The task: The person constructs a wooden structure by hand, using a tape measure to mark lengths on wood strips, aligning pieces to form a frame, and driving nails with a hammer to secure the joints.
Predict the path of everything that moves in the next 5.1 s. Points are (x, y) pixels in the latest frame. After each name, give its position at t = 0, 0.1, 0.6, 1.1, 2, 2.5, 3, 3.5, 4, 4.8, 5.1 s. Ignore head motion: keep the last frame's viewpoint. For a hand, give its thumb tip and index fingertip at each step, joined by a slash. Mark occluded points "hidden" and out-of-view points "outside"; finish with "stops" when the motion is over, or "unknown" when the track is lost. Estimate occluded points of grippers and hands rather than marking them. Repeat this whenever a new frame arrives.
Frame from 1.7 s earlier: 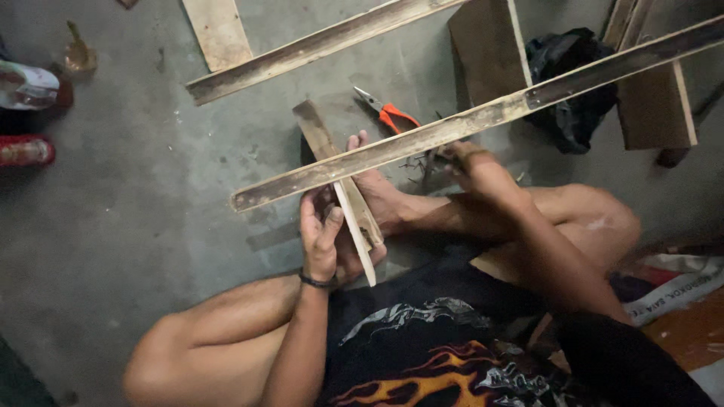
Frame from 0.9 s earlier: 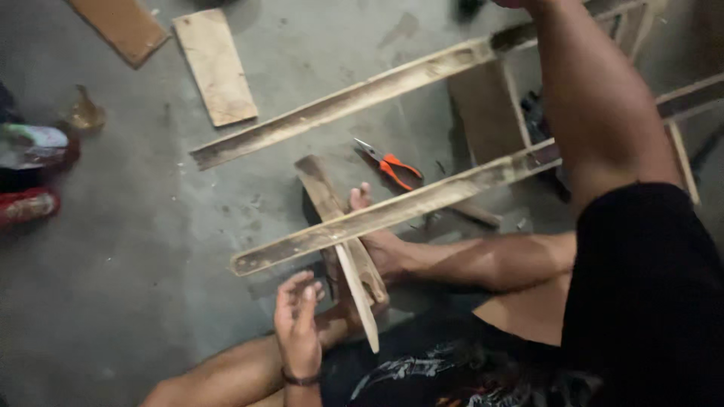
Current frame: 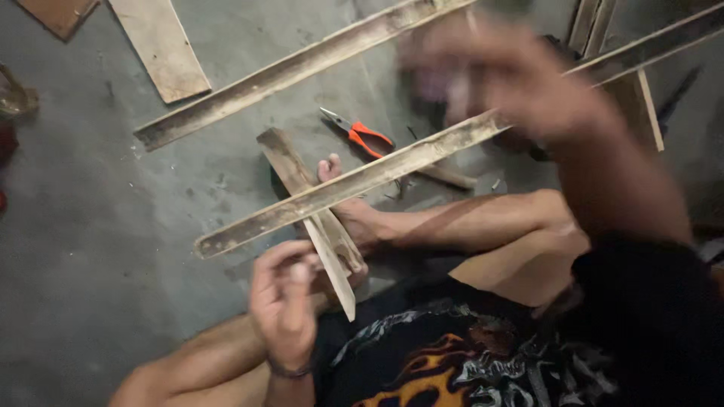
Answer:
red and black tape measure: (439, 79) (422, 214) (410, 248) (440, 219) (506, 98) (485, 97) (494, 99) (534, 94) (568, 72) (544, 87) (545, 83)
left hand: (304, 267)/(301, 248) (351, 261)/(347, 238) (387, 257)/(386, 240) (364, 252)/(365, 242) (285, 184)/(286, 182) (281, 180)/(284, 181) (282, 185)/(288, 184) (295, 194)/(298, 194) stops
right hand: (455, 170)/(412, 112) (440, 237)/(410, 181) (415, 268)/(410, 224) (457, 223)/(425, 211) (447, 111)/(447, 96) (345, 187)/(330, 184) (402, 155)/(399, 145) (541, 105)/(528, 83) (562, 85)/(546, 67) (545, 105)/(521, 88) (541, 101)/(524, 86)

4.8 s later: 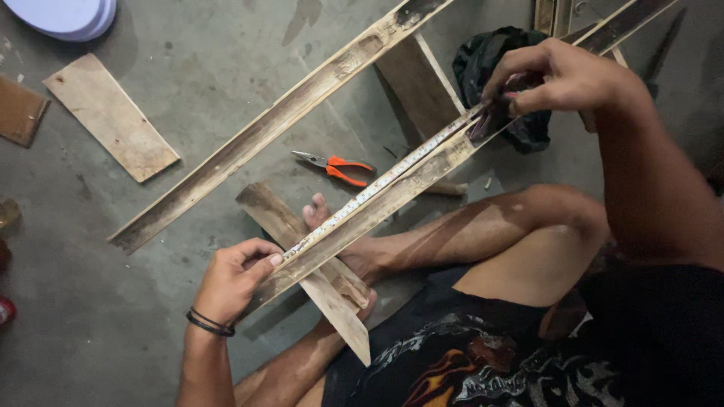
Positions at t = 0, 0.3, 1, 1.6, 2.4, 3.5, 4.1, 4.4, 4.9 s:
left hand: (278, 259)/(281, 258) (280, 259)/(284, 257) (278, 258)/(282, 257) (278, 259)/(282, 257) (279, 260)/(283, 257) (280, 246)/(280, 241) stops
right hand: (515, 110)/(486, 94) (510, 106)/(490, 90) (500, 109)/(502, 78) (498, 113)/(501, 77) (499, 112)/(502, 76) (502, 101)/(508, 65) (499, 99)/(500, 66) stops

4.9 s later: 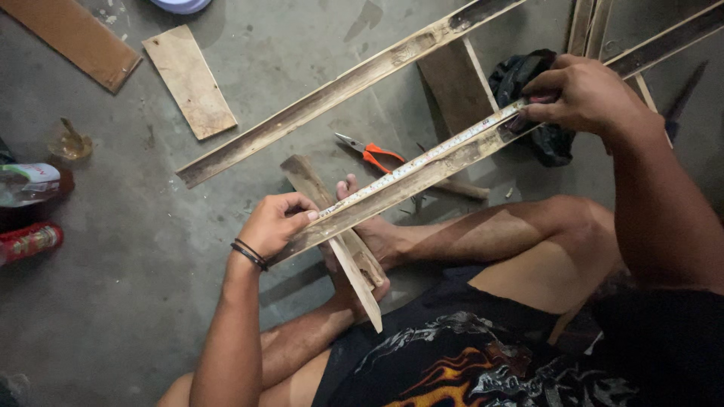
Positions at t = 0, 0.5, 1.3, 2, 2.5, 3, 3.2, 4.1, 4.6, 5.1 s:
red and black tape measure: (542, 98) (522, 94) (413, 145) (453, 224) (421, 194) (409, 185) (408, 184) (425, 194) (435, 199) (417, 183)
frame of bamboo rails and wooden shelves: (502, 132) (502, 132) (502, 132) (502, 132) (483, 130) (472, 123) (472, 122) (498, 129) (508, 137) (481, 117)
thin pale wooden board: (356, 280) (356, 280) (356, 280) (356, 280) (341, 272) (332, 259) (330, 255) (314, 258) (310, 247) (329, 263)
left hand: (315, 215)/(315, 214) (286, 191)/(287, 192) (326, 178)/(317, 171) (202, 267)/(188, 266) (363, 272)/(330, 245) (354, 262)/(325, 230) (351, 260)/(322, 228) (328, 250)/(299, 206) (333, 256)/(311, 213) (330, 244)/(310, 202)
right hand: (527, 116)/(535, 89) (517, 102)/(517, 79) (427, 151)/(412, 126) (457, 207)/(445, 194) (424, 157)/(406, 167) (412, 153)/(399, 158) (409, 151)/(393, 157) (438, 169)/(422, 164) (449, 177)/(438, 168) (424, 161)/(412, 156)

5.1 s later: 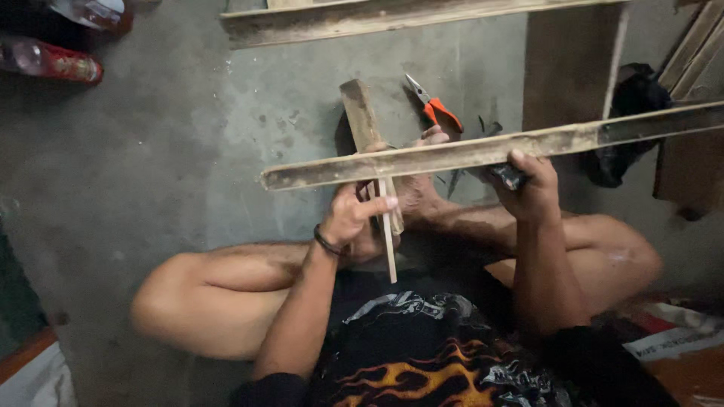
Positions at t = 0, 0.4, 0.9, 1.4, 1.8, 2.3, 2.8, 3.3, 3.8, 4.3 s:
red and black tape measure: (508, 175) (499, 174) hidden hidden hidden (523, 173) (526, 167) (534, 183) stops
frame of bamboo rails and wooden shelves: (600, 133) (586, 139) (585, 137) (583, 135) (590, 133) (587, 131) (589, 134) (596, 138) (584, 145) (608, 146)
thin pale wooden board: (387, 220) (384, 220) (388, 218) (389, 217) (393, 218) (392, 216) (393, 216) (394, 223) (391, 225) (408, 230)
left hand: (393, 202)/(383, 151) (390, 191)/(380, 145) (390, 189)/(381, 145) (388, 187)/(380, 145) (393, 191)/(381, 148) (395, 190)/(380, 147) (400, 189)/(387, 146) (373, 148)/(381, 145) (370, 148)/(377, 144) (366, 157)/(382, 151)
right hand: (519, 155)/(505, 145) (506, 152)/(495, 147) (411, 253)/(412, 210) (394, 238)/(399, 208) (399, 242)/(404, 207) (509, 163)/(519, 156) (521, 168)/(533, 147) (437, 170)/(410, 178) (388, 141)/(361, 158) (434, 178)/(417, 165)

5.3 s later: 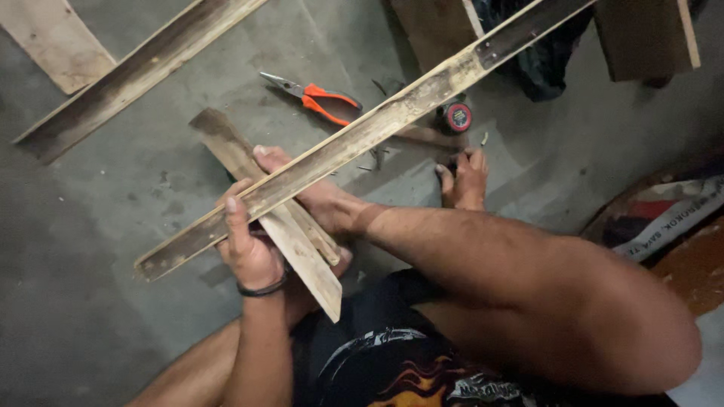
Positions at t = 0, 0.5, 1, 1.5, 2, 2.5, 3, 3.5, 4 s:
frame of bamboo rails and wooden shelves: (478, 57) (440, 79) stops
thin pale wooden board: (300, 256) (264, 267) stops
small metal nail: hidden hidden (356, 276) (330, 304) (312, 264) hidden hidden hidden hidden
left hand: (228, 203)/(244, 185) (229, 264)/(222, 261) (313, 302)/(285, 306) (321, 316)/(299, 334) (302, 287)/(308, 268) (306, 253)/(302, 243) (331, 209)/(336, 202) (326, 210)/(327, 198) (275, 246)/(266, 237)
right hand: (439, 171)/(452, 161) (443, 150)/(459, 142) (368, 285)/(391, 244) (348, 292)/(366, 257) (353, 232)/(360, 224) (386, 153)/(379, 141) (367, 147)/(366, 141) stops

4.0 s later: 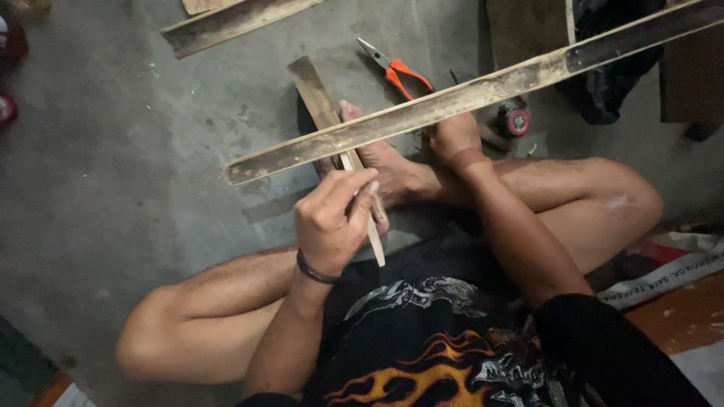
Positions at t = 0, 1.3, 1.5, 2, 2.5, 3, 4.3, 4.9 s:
wooden-handled hammer: (488, 135) (488, 135) (488, 135) (462, 125) (497, 154) (493, 176) (496, 209) (504, 220)
frame of bamboo rails and wooden shelves: (568, 61) (568, 61) (568, 61) (568, 61) (568, 61) (568, 61) (508, 46) (504, 60)
small metal nail: hidden (396, 178) (373, 167) (316, 140) (313, 137) (320, 126) hidden hidden
left hand: (372, 182)/(369, 171) (388, 166)/(397, 163) (372, 161)/(378, 149) (313, 146)/(306, 136) (306, 132)/(298, 125) (316, 126)/(308, 117) (346, 125)/(341, 117) (354, 133)/(351, 122)
right hand: (432, 130)/(434, 117) (428, 176)/(433, 170) (439, 160)/(444, 155) (469, 133)/(471, 102) (503, 172)/(505, 146) (496, 193)/(493, 162) (503, 228)/(492, 215) (509, 234)/(501, 224)

